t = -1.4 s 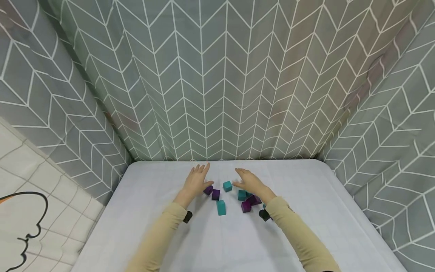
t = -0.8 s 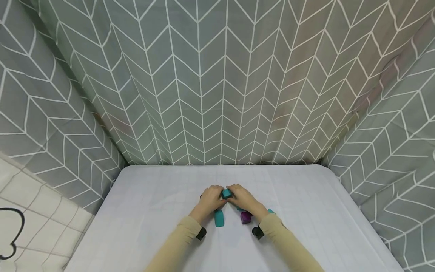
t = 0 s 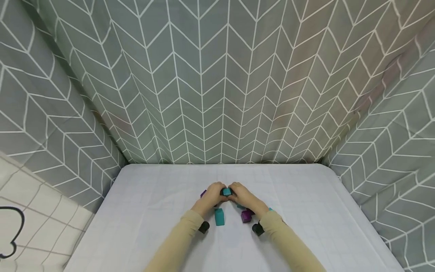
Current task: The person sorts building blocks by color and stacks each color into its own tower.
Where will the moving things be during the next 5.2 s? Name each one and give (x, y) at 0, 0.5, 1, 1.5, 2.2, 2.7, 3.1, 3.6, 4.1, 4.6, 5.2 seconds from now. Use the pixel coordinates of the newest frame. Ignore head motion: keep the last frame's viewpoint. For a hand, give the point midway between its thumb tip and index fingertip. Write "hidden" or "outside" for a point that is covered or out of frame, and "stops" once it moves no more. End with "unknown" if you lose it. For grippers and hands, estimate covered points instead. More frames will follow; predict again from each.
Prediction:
teal cube block: (227, 192) (220, 162) (191, 180) (178, 218) (181, 245) stops
left hand: (226, 196) (220, 167) (189, 184) (177, 225) (180, 251) stops
right hand: (226, 195) (219, 167) (190, 184) (178, 224) (180, 251) (180, 251) (180, 251) (181, 230) (221, 182) (241, 192) (249, 201)

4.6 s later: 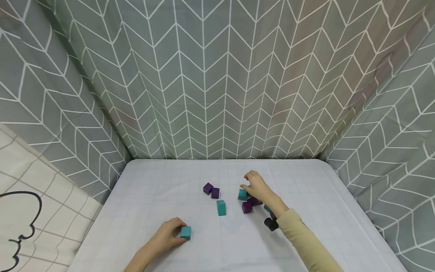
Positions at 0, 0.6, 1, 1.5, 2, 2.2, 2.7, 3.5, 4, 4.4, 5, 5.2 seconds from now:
teal cube block: (250, 190) (250, 190) (250, 189) (248, 187) (248, 188) (248, 188) (255, 180) (235, 175) (205, 216) (197, 232) (193, 238) (193, 238)
right hand: (242, 184) (250, 192) (250, 195) (250, 195) (249, 195) (249, 195) (257, 186) (235, 180) (204, 219) (197, 238) (189, 246) (188, 244)

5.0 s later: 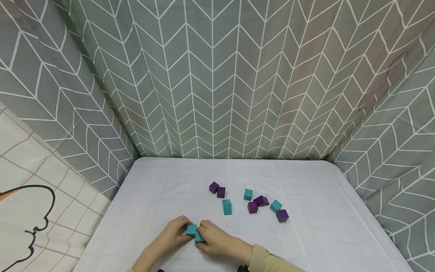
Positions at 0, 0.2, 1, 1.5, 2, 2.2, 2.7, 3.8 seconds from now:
right hand: (195, 243) (194, 242) (194, 237) (195, 236) (206, 200) (219, 189) (233, 190) (247, 197)

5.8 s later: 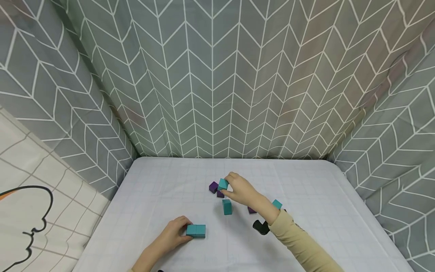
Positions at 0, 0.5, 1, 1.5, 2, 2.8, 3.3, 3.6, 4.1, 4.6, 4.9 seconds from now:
teal cube block: (223, 184) (202, 208) (191, 225) (187, 229) (188, 227) stops
right hand: (222, 189) (200, 213) (190, 231) (185, 234) (187, 233) (187, 233) (194, 198) (219, 182) (262, 188) (275, 209) (276, 210)

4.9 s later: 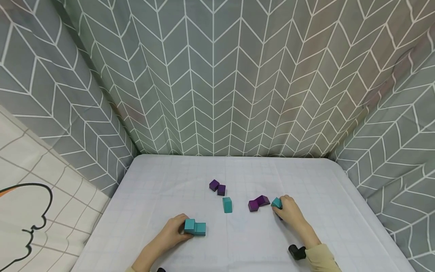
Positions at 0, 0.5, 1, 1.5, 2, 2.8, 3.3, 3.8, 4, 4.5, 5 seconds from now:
teal cube block: (277, 203) (277, 203) (275, 199) (257, 189) (226, 201) (200, 224) stops
right hand: (276, 209) (277, 209) (275, 204) (255, 195) (225, 207) (199, 229) (199, 229) (197, 224) (202, 207) (219, 202) (222, 205)

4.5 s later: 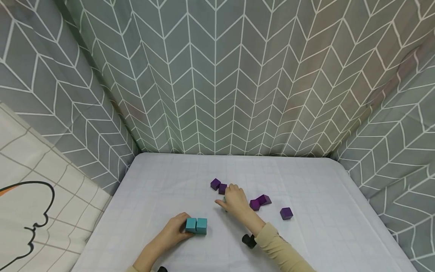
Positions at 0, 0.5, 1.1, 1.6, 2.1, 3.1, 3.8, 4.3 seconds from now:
teal triangular roof block: (225, 200) (225, 200) (229, 200) (225, 195) (208, 202) (194, 222) stops
left hand: (192, 233) (192, 233) (192, 233) (192, 233) (192, 233) (192, 232) (192, 233) (171, 224)
right hand: (220, 202) (224, 204) (230, 206) (226, 200) (206, 206) (193, 226) (193, 226) (201, 204)

